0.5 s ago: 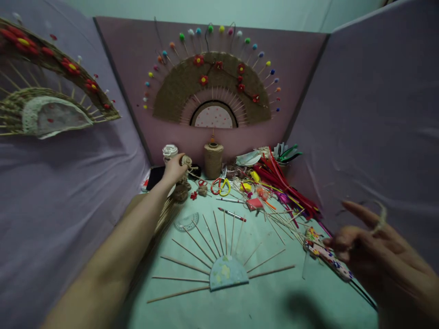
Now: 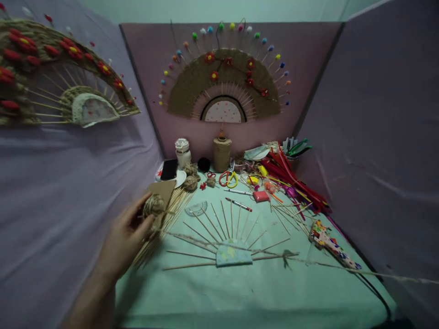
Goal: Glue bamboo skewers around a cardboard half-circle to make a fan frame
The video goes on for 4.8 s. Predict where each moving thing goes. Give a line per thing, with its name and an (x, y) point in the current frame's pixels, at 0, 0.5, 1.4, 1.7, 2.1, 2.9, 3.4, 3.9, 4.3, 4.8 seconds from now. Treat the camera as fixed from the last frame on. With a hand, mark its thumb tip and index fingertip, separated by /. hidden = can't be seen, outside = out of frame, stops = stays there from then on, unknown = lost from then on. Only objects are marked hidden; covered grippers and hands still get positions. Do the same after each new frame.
fan frame of skewers on a pale blue half-circle: (233, 254) (233, 254) (233, 254) (233, 254) (234, 232) (247, 186) (222, 150) (217, 184) (217, 188) (218, 189)
large ball of thick jute twine: (154, 206) (196, 272) (233, 277) (225, 260) (223, 263) stops
left hand: (153, 214)/(149, 194) (184, 283)/(199, 258) (222, 293)/(242, 267) (219, 287)/(233, 250) (224, 239)/(227, 230) (241, 196)/(249, 169) (229, 157)/(211, 147) (222, 188)/(209, 183) (222, 193)/(200, 179) (223, 196)/(209, 184)

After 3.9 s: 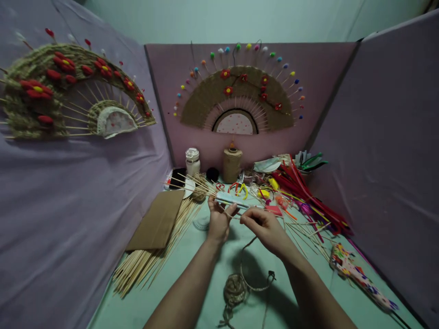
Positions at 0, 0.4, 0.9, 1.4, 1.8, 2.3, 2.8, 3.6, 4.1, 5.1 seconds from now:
fan frame of skewers on a pale blue half-circle: (231, 199) (231, 203) (233, 204) (237, 203) (235, 202) (238, 203) (239, 203) (236, 204) (235, 206) (209, 214)
left hand: (236, 204)/(221, 197) (236, 209)/(212, 192) (237, 212)/(221, 197) (230, 210)/(223, 196) (229, 204)/(222, 198) (231, 205)/(224, 199) (229, 203)/(223, 197) (235, 207)/(223, 200) (233, 208)/(222, 201) (207, 221)/(196, 212)
right hand: (239, 217)/(242, 225) (240, 218)/(244, 228) (243, 215)/(247, 226) (248, 210)/(251, 221) (247, 211)/(249, 209) (251, 208)/(255, 218) (254, 206)/(258, 218) (252, 208)/(256, 220) (250, 211)/(254, 222) (244, 234)/(245, 243)

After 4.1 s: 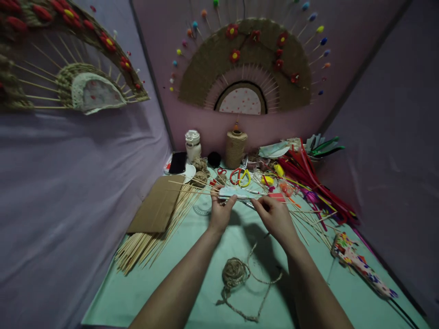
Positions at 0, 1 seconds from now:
fan frame of skewers on a pale blue half-circle: (237, 193) (207, 203)
left hand: (234, 195)/(223, 188) (207, 208)/(195, 198)
right hand: (252, 199)/(256, 210) (245, 221)/(246, 230)

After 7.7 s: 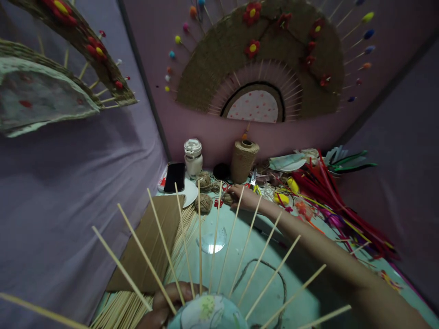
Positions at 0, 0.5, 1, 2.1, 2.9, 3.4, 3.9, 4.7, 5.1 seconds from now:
small ball of thin jute twine: (228, 197) (236, 189) (269, 182) (261, 228) (243, 237) (234, 230) (231, 229) (224, 228) (239, 240)
right hand: (233, 205)/(228, 195) (238, 192)/(236, 194) (270, 185)/(272, 183) (269, 239)/(263, 226) (257, 231)/(254, 234) (298, 204)/(295, 202) unknown

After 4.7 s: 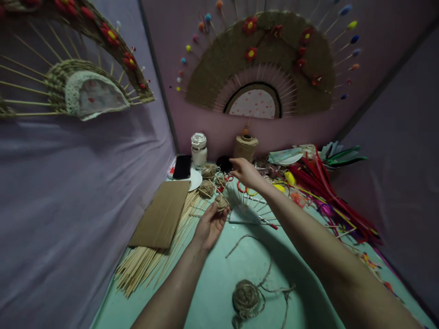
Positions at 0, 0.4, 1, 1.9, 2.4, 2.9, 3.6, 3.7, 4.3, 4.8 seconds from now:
small ball of thin jute twine: (222, 205) (232, 212) (240, 219) (234, 212) (235, 215) (237, 214) (229, 214) (224, 212) (205, 215) (214, 229)
left hand: (218, 203)/(220, 202) (231, 216)/(232, 205) (242, 227)/(240, 211) (235, 215)/(230, 206) (232, 214)/(233, 206) (232, 215)/(232, 209) (226, 214)/(230, 205) (220, 211)/(225, 203) (205, 206)/(206, 213) (218, 229)/(218, 225)
right hand: (231, 173)/(228, 163) (244, 221)/(241, 216) (260, 204)/(261, 202) (252, 206)/(254, 211) (270, 196)/(271, 198) (246, 212)/(246, 216) (279, 190)/(281, 195) (287, 188)/(290, 193) (352, 190)/(358, 198) (315, 214)/(319, 215)

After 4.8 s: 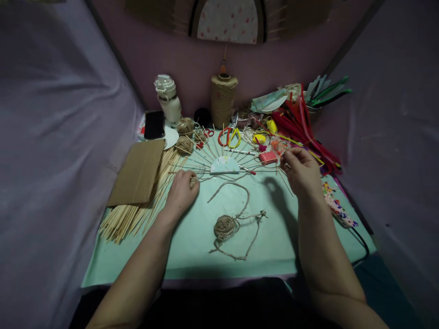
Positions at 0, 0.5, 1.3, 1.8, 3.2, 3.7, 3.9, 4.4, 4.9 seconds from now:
small ball of thin jute twine: (192, 182) (183, 177) (173, 186) (173, 190) stops
colourful patterned hot glue gun: (338, 207) (338, 207) (338, 207) (338, 207) (338, 207) (338, 207) (333, 200) (356, 196) (372, 198)
left hand: (196, 181)/(196, 178) (189, 174)/(188, 173) (182, 191)/(185, 182) (207, 178)/(207, 166) (218, 163)/(219, 152) (212, 166)/(218, 162) (211, 166)/(216, 163) (205, 163)/(212, 159) (204, 164)/(211, 160)
right hand: (286, 152)/(290, 153) (265, 164)/(266, 166) (224, 191)/(216, 186) (251, 170)/(252, 172) (258, 168)/(256, 170) (306, 190)/(300, 180) (334, 205)/(333, 196) (343, 197)/(343, 190) (337, 195)/(333, 195)

